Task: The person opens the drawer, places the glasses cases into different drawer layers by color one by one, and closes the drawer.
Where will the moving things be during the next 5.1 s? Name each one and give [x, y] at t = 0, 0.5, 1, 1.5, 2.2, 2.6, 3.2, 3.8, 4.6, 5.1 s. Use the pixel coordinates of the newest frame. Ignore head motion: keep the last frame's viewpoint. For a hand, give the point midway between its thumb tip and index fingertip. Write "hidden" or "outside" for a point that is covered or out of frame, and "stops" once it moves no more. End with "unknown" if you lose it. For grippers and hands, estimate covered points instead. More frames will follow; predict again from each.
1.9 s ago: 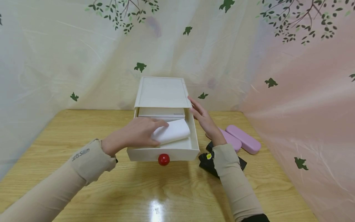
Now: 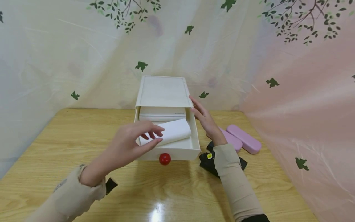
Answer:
white drawer with red knob: [165, 140] [165, 140] [165, 140] [165, 140] [165, 140] [165, 140] [164, 137] [164, 136] [165, 130] [164, 124]
left hand: [163, 137] [165, 152] [169, 166] [168, 171] [166, 171] [166, 167] [166, 163] [166, 161] [167, 151] [166, 143]

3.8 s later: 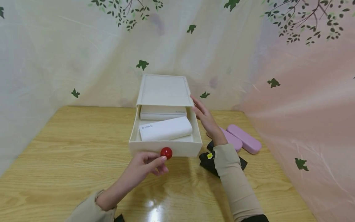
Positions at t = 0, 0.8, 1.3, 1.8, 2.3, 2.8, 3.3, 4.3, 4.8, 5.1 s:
white drawer with red knob: [166, 136] [166, 129] [166, 124] [166, 121] [166, 118] [166, 116] stops
left hand: [168, 161] [168, 151] [167, 143] [168, 136] [168, 132] [168, 127] [168, 124] [168, 121] [166, 125] [164, 124]

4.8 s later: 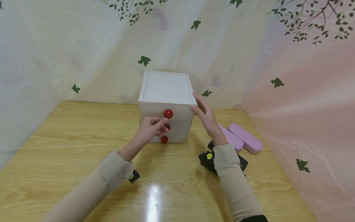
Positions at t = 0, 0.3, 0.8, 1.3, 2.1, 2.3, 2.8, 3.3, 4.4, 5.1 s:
left hand: [168, 123] [166, 123] [160, 109] [149, 98] [145, 99] [145, 99] [144, 101] [144, 103] unknown
right hand: [193, 99] [193, 99] [193, 99] [194, 99] [193, 99] [193, 99] [193, 99] [193, 102] [195, 109] [195, 119]

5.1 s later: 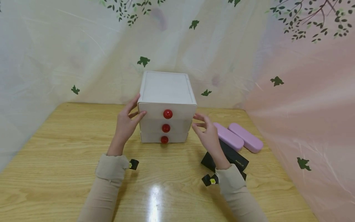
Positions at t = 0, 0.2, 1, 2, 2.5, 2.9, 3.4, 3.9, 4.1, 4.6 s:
right hand: [194, 119] [193, 122] [181, 128] [169, 130] [166, 128] [165, 128] [165, 131] [165, 135] [165, 137] [165, 139]

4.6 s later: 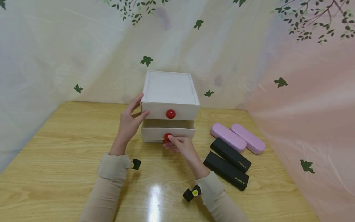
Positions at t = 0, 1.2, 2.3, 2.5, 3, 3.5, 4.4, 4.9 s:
white drawer with red knob: [168, 131] [168, 133] [168, 135] [169, 136] [168, 138] [168, 140] [169, 144] [169, 146]
right hand: [167, 139] [168, 143] [168, 151] [168, 153] [168, 157] [169, 160] [169, 170] [169, 173]

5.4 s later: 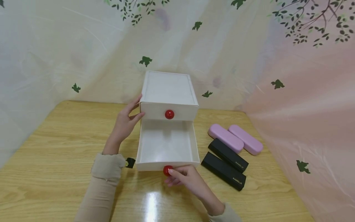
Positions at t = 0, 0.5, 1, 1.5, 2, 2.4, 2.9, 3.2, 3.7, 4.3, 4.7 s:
black glasses case: [224, 171] [224, 171] [224, 171] [224, 171] [224, 171] [224, 171] [224, 172] [224, 172] [224, 168] [227, 154] [223, 146]
right hand: [168, 174] [182, 177] [202, 168] [214, 164] [217, 166] [220, 168] [219, 169] [218, 169] [219, 166] [224, 153] [218, 144]

